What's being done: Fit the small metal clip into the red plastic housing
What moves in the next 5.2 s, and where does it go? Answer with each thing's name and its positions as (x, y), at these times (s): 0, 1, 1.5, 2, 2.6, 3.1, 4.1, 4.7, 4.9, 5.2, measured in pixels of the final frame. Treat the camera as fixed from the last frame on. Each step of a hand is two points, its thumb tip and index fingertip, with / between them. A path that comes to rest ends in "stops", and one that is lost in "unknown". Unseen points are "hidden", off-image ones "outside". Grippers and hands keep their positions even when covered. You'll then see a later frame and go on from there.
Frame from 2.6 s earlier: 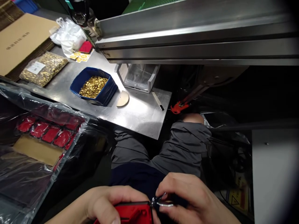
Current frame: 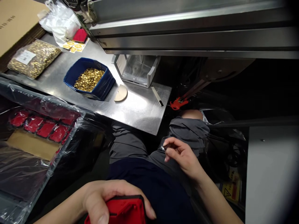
red plastic housing with black trim: (124, 212) (141, 192) hidden hidden (142, 207) (144, 201) (137, 202) stops
small metal nail clipper: (167, 147) (155, 168) (143, 183) (143, 184) (144, 187) (159, 176) (141, 175) (141, 175) (160, 157) (160, 157)
left hand: outside/(151, 210) outside/(153, 168) unknown
right hand: (165, 151)/(163, 148) (158, 174)/(154, 165) (146, 192)/(143, 182) (145, 193)/(142, 185) (151, 192)/(143, 189) (161, 185)/(158, 174) (149, 183)/(140, 174) (150, 184)/(142, 174) (161, 163)/(156, 158) (161, 163)/(158, 157)

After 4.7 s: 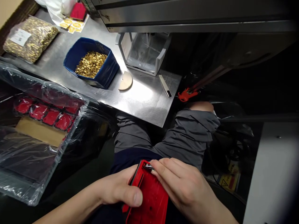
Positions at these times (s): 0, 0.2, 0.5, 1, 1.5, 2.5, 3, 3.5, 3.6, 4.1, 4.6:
red plastic housing with black trim: (149, 195) (150, 193) (149, 192) (145, 185) (146, 185) (146, 182) (146, 182) (139, 141) (135, 110) (135, 109) (132, 140)
small metal nail clipper: (150, 167) (171, 150) (170, 150) (148, 177) (152, 177) (145, 182) (147, 181) (174, 140) (175, 135) (165, 115) (152, 101)
left hand: (145, 206)/(167, 191) (139, 211)/(163, 175) outside/(160, 166) outside/(154, 154) outside/(155, 154) (155, 216)/(153, 154) outside/(153, 154) (153, 156)/(141, 119) (141, 120)/(134, 93) (144, 117)/(136, 95) (121, 130)/(134, 119)
right hand: (160, 175)/(151, 165) (172, 156)/(166, 150) (172, 156)/(168, 149) (152, 184)/(146, 175) (157, 184)/(151, 176) (145, 186)/(140, 189) (148, 180)/(143, 193) (173, 142)/(173, 138) (172, 138)/(173, 135) (163, 117)/(162, 117) (157, 106)/(156, 104)

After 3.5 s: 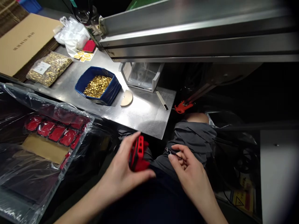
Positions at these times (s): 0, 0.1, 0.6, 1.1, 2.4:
red plastic housing with black trim: (139, 154) (135, 124) (135, 123) (133, 153) (140, 152)
small metal nail clipper: (171, 152) (172, 147) (162, 128) (150, 115) (148, 111)
left hand: (153, 169)/(140, 133) (141, 133)/(134, 110) (144, 131)/(136, 111) (123, 144)/(135, 132) (130, 142)/(139, 132)
right hand: (171, 154)/(172, 150) (170, 150)/(172, 147) (161, 130)/(161, 129) (155, 120)/(154, 117) (140, 173)/(142, 166)

